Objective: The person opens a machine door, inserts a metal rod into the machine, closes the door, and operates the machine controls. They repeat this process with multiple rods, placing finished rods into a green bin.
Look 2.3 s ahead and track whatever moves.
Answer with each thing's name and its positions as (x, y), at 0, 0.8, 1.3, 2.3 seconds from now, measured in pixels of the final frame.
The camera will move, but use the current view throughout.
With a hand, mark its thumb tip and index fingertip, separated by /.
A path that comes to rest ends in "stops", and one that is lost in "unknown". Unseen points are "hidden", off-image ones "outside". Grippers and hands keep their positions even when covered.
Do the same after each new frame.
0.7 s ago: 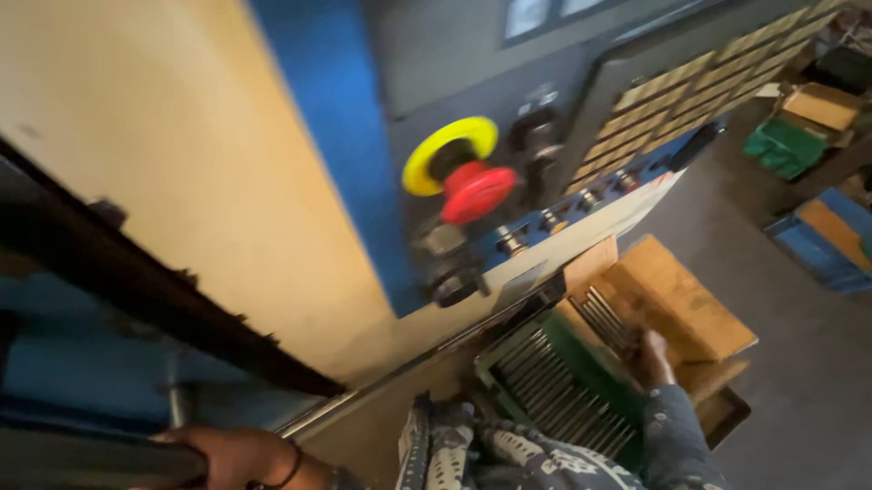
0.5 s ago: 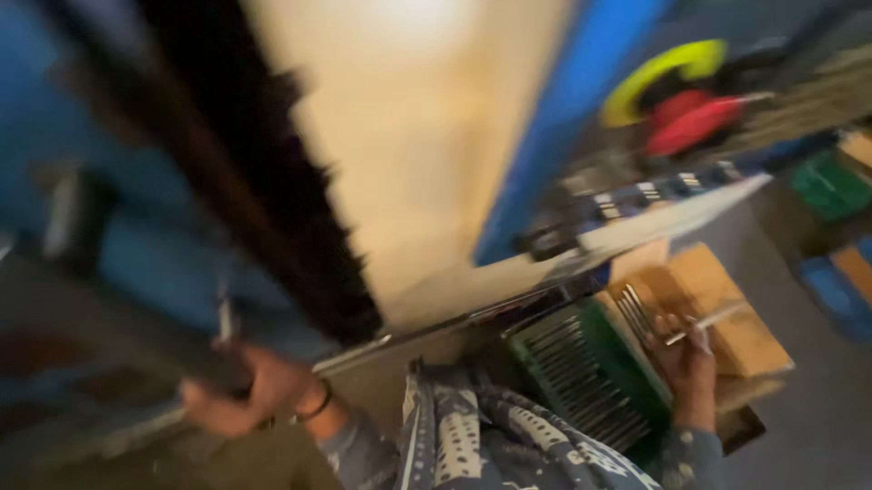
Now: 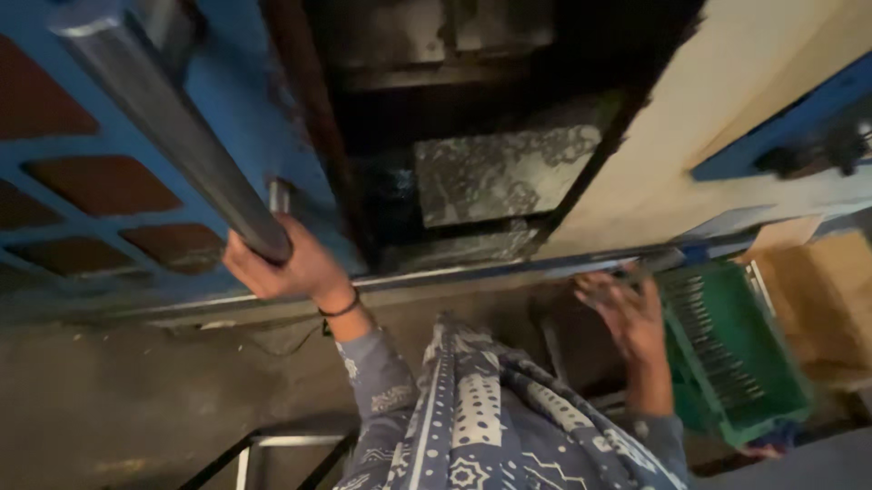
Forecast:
blue sliding machine door with metal handle: (191, 150) (29, 180) (10, 163) outside
metal rod: (613, 282) (368, 145) (326, 194) (313, 213)
left hand: (263, 215)/(237, 222) (40, 199)/outside (56, 231)/(17, 238) (56, 276)/(33, 276)
right hand: (618, 291)/(624, 264) (369, 125)/(363, 120) (329, 170)/(332, 175) (325, 141)/(311, 153)

